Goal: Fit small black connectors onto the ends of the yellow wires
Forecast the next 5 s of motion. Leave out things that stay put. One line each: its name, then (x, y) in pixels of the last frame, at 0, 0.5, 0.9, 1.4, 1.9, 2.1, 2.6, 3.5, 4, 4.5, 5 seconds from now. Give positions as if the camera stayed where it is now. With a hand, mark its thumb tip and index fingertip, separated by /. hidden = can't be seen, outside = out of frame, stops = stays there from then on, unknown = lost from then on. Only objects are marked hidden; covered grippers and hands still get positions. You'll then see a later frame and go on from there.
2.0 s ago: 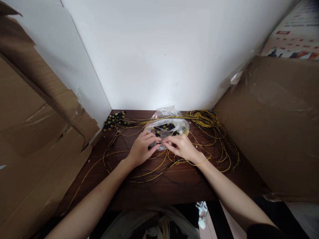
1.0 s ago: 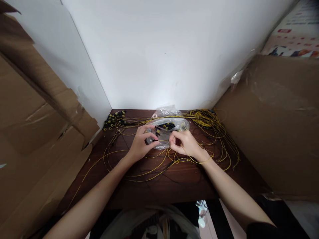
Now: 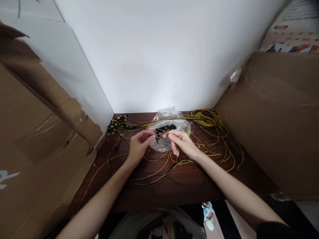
small black connector with yellow insert: (157, 138) (157, 136) (162, 136) (164, 139) stops
left hand: (155, 137)/(154, 135) (157, 133)/(153, 129) (163, 135)/(162, 133) (165, 141)/(165, 136) (165, 142)/(166, 137) (165, 141)/(166, 137) (165, 142)/(166, 138) (165, 140)/(165, 136) stops
right hand: (168, 136)/(163, 138) (169, 134)/(164, 135) (178, 127)/(166, 127) (166, 139)/(166, 141) (167, 139)/(166, 140) (167, 138)/(167, 139) (168, 138)/(168, 140) (167, 138)/(166, 138) (169, 138)/(167, 140) stops

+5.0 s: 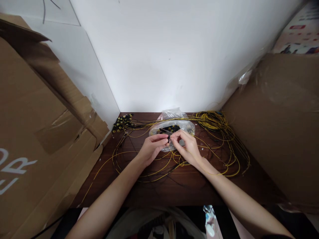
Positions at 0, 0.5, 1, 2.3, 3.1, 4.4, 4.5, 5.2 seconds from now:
small black connector with yellow insert: (169, 138) (169, 138) (168, 138) (176, 130) (174, 141) hidden hidden hidden
left hand: (168, 141)/(168, 136) (168, 140)/(167, 135) (168, 140)/(168, 136) (167, 138)/(167, 134) (163, 136)/(163, 134) stops
right hand: (173, 139)/(171, 140) (172, 139)/(171, 137) (171, 139)/(170, 140) (178, 131)/(176, 131) (177, 141)/(172, 141) (171, 140)/(165, 138) (172, 138)/(167, 135) (176, 134)/(172, 132)

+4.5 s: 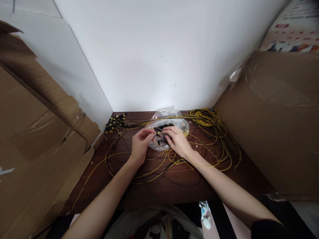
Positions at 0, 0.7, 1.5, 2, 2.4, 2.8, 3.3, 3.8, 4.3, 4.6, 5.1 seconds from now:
small black connector with yellow insert: hidden (169, 130) (169, 132) (169, 132) (170, 131) (170, 133) (170, 137) (166, 134) (163, 136) stops
left hand: (156, 134)/(154, 132) (156, 134)/(155, 133) (156, 134)/(155, 132) (156, 134)/(155, 132) (156, 134)/(155, 132) (156, 134)/(156, 133) (157, 135)/(156, 133) (160, 137)/(159, 135) (162, 139)/(161, 136) (162, 140)/(161, 137) (162, 141)/(161, 139)
right hand: (167, 136)/(161, 134) (171, 133)/(167, 131) (170, 130)/(169, 128) (169, 134)/(168, 131) (170, 133)/(168, 128) (173, 133)/(169, 133) (174, 136)/(168, 137) (167, 136)/(166, 135) (163, 140)/(162, 137) stops

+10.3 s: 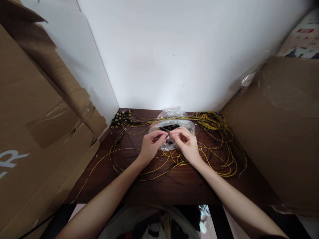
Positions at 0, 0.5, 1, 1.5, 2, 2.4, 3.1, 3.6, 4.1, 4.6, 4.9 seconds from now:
right hand: (173, 135)/(170, 134) (170, 137)/(167, 134) (170, 138)/(166, 136) (170, 139)/(167, 138) (169, 140)/(168, 138) (169, 141)/(167, 139) (169, 140)/(167, 137) stops

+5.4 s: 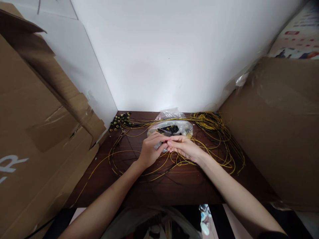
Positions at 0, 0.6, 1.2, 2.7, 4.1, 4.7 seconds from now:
left hand: (168, 143)/(172, 140) (167, 143)/(171, 139) (168, 142)/(171, 139) (167, 141)/(165, 138) (167, 141)/(165, 137) (166, 140)/(168, 140)
right hand: (168, 143)/(166, 142) (168, 142)/(166, 140) (167, 141)/(164, 140) (171, 137)/(168, 137) (168, 141)/(165, 146) (166, 142)/(166, 143)

